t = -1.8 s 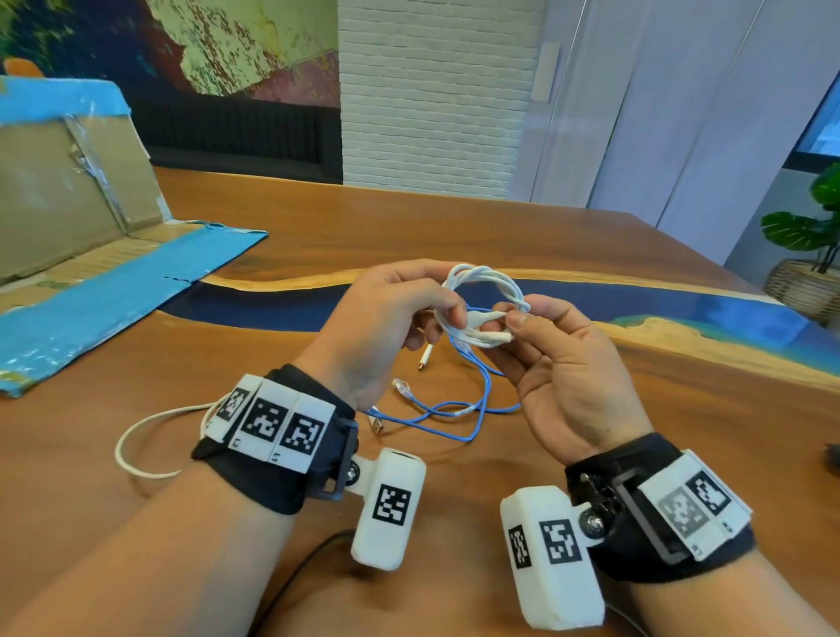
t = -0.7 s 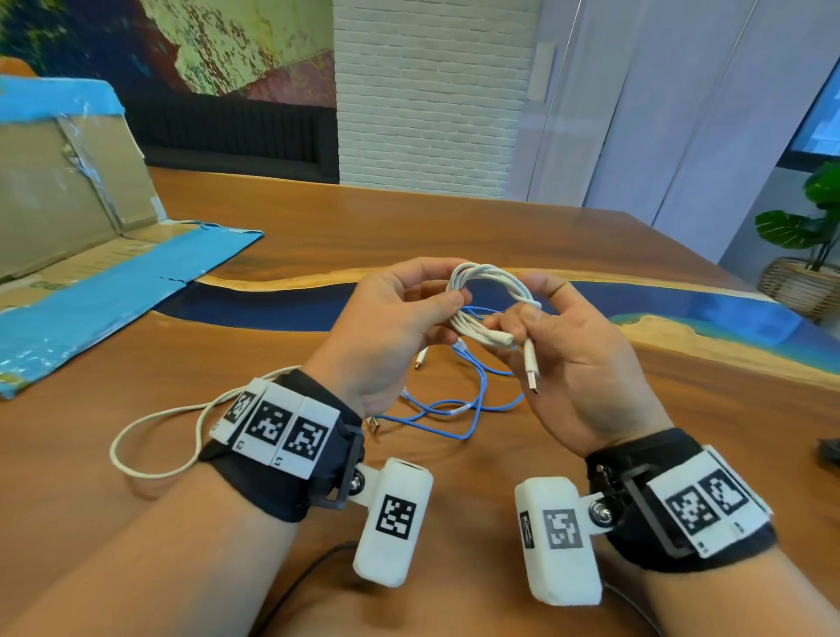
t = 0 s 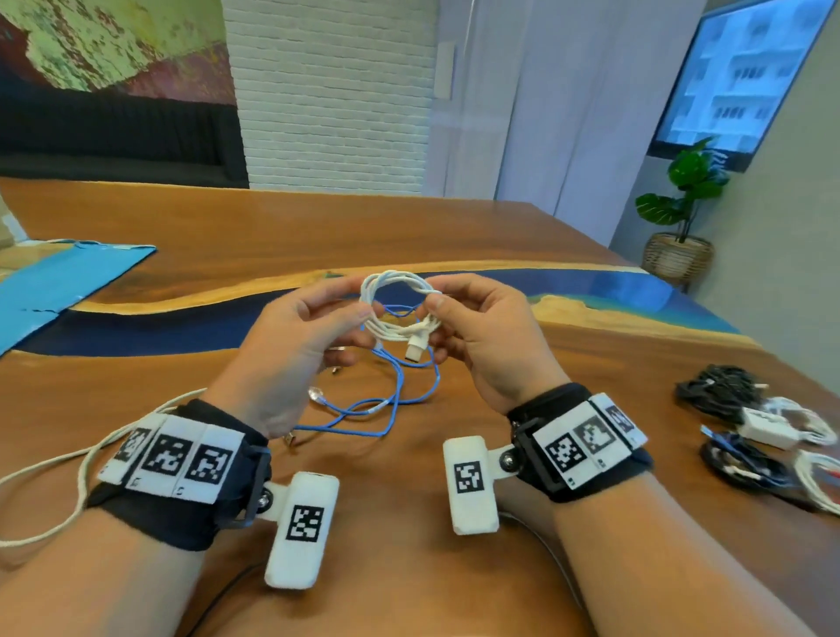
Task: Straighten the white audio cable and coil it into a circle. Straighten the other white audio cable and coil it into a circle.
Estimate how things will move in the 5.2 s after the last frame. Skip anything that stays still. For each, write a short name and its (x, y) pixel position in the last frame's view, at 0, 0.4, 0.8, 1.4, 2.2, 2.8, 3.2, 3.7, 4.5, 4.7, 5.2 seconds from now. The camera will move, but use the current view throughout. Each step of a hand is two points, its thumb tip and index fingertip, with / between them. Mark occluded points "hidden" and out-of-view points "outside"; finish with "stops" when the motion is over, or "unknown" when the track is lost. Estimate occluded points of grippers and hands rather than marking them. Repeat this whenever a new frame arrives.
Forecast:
white cable: (398, 307) (539, 302) (680, 358) (645, 383) stops
off-white cable: (81, 462) (81, 462) (81, 462) (81, 462) (215, 394) (219, 293) (291, 308) (355, 384) (370, 291) (379, 288) (366, 280)
left hand: (365, 306)/(375, 282) (353, 308)/(369, 305) unknown
right hand: (429, 301)/(423, 293) (565, 290)/(555, 289) (708, 349)/(701, 357) (663, 343)/(670, 344) (293, 384)/(268, 376) (413, 219)/(409, 226) (440, 309)/(418, 296) (375, 326)/(377, 335) (459, 288)/(454, 303) (472, 283)/(465, 294) (496, 279)/(490, 284)

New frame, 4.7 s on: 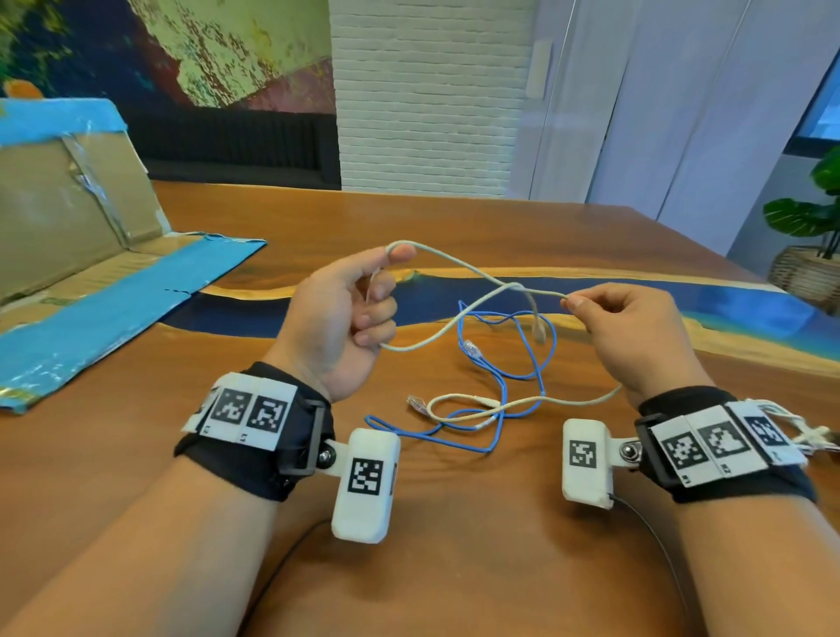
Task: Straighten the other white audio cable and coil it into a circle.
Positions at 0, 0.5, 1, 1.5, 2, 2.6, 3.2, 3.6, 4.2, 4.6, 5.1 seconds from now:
off-white cable: (499, 289) (489, 282) (487, 280) (470, 315) (509, 284) (462, 342) (443, 327) (470, 351) (443, 307) (443, 335) (458, 331)
left hand: (383, 255)/(413, 255) (359, 236)/(400, 249) (368, 235)/(395, 225) (463, 309)/(438, 352) (382, 242)/(416, 246) (454, 319)/(479, 344) (426, 277)/(437, 255) (457, 319)/(468, 353) (423, 268)/(462, 266) (449, 312)/(463, 298) (444, 300)/(471, 347)
right hand: (572, 291)/(563, 302) (600, 287)/(592, 292) (595, 308)/(575, 312) (482, 312)/(467, 325) (555, 296)/(542, 295) (490, 322)/(491, 339) (454, 365)/(437, 373) (469, 332)/(470, 351) (496, 332)/(471, 325) (450, 365)/(461, 400) (529, 295)/(519, 286)

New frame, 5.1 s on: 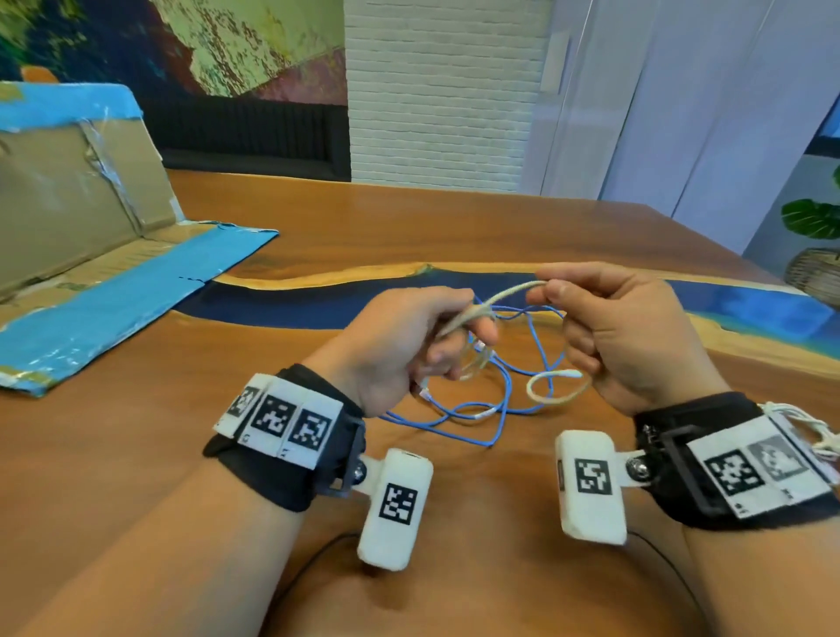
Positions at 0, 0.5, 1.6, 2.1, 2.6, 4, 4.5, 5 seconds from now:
off-white cable: (475, 326) (445, 312) (494, 343) (489, 329) (484, 326) (475, 313) stops
left hand: (466, 293)/(493, 342) (447, 269)/(464, 262) (485, 286)/(493, 336) (471, 288)/(498, 329) (464, 281)/(480, 325) (463, 273)/(484, 291) (471, 276)/(493, 293) (466, 272)/(491, 280)
right hand: (552, 290)/(543, 281) (462, 369)/(452, 381) (495, 315)/(489, 314) (472, 335)/(472, 287) (492, 317)/(513, 314) (496, 303)/(490, 272) (487, 326)/(491, 260) (493, 313)/(484, 272)

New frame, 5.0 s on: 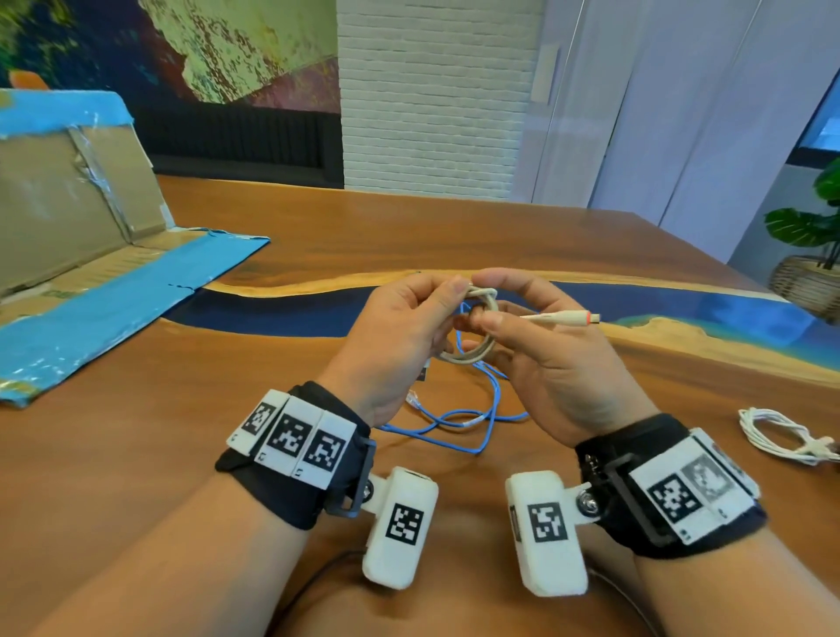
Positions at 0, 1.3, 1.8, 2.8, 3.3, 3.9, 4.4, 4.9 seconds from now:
off-white cable: (470, 323) (452, 309) (459, 306) (473, 310) (486, 301) (481, 308) (475, 308) (499, 293)
left hand: (455, 281)/(480, 288) (424, 268)/(450, 282) (438, 270)/(464, 274) (458, 288)/(467, 283) (470, 321)/(479, 321) (462, 311)/(466, 316) (475, 320)/(466, 314) (461, 292)/(453, 296)
right hand: (481, 322)/(473, 281) (473, 338)/(463, 338) (470, 323)/(464, 321) (485, 329)/(477, 310) (501, 317)/(492, 299) (492, 332)/(481, 311) (493, 325)/(482, 304) (515, 309)/(507, 286)

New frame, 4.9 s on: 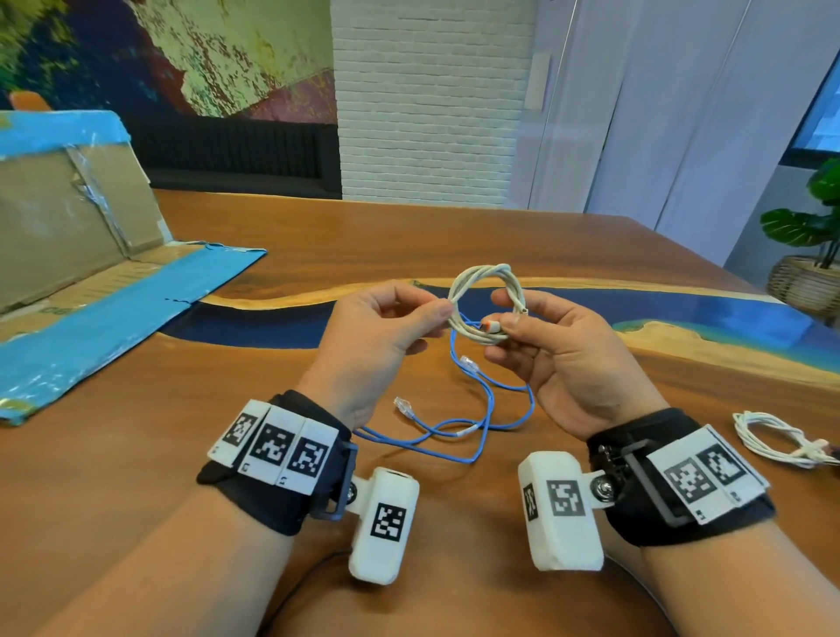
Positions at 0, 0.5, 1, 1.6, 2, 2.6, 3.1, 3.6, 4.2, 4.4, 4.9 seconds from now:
off-white cable: (487, 303) (474, 308) (480, 309) (481, 308) (478, 306) (463, 318) (470, 330) (468, 330) (477, 337) (524, 305) outside
left hand: (448, 303)/(442, 307) (448, 303)/(453, 306) (451, 311)/(462, 310) (444, 311)/(463, 311) (439, 306)/(460, 307) (461, 329)/(462, 322) (472, 347)/(474, 346) (475, 344)/(472, 337) (455, 304)/(470, 319) (442, 304)/(455, 326) unknown
right hand: (503, 318)/(495, 296) (496, 322)/(488, 296) (493, 323)/(491, 299) (502, 325)/(500, 304) (499, 321)/(500, 309) (496, 329)/(497, 306) (501, 332)/(498, 319) (500, 336)/(499, 320) (497, 327)/(500, 317) (544, 299)/(549, 287) outside/(837, 468)

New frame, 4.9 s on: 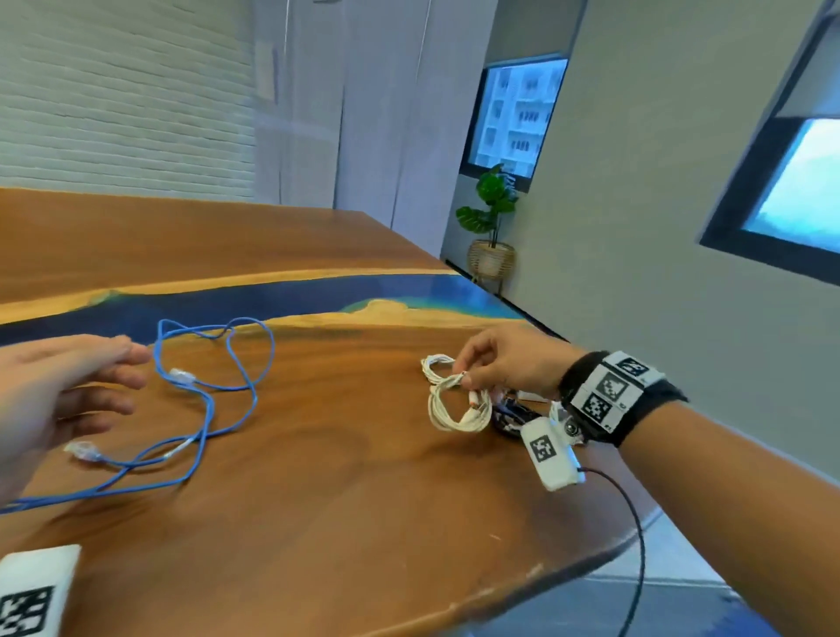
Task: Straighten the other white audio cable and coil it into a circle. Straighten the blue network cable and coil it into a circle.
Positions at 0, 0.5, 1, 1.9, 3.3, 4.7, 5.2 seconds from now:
off-white cable: (459, 403) hidden hidden (436, 419) stops
blue network cable: (199, 401) (199, 401) (168, 417) (152, 404) (146, 403) (161, 426) (202, 395)
right hand: (465, 383)/(461, 380) (356, 352)/(357, 343) (171, 476)/(172, 457) (184, 358)/(165, 350) (201, 330)/(203, 356) (147, 394)/(105, 376) (282, 278)/(248, 306)

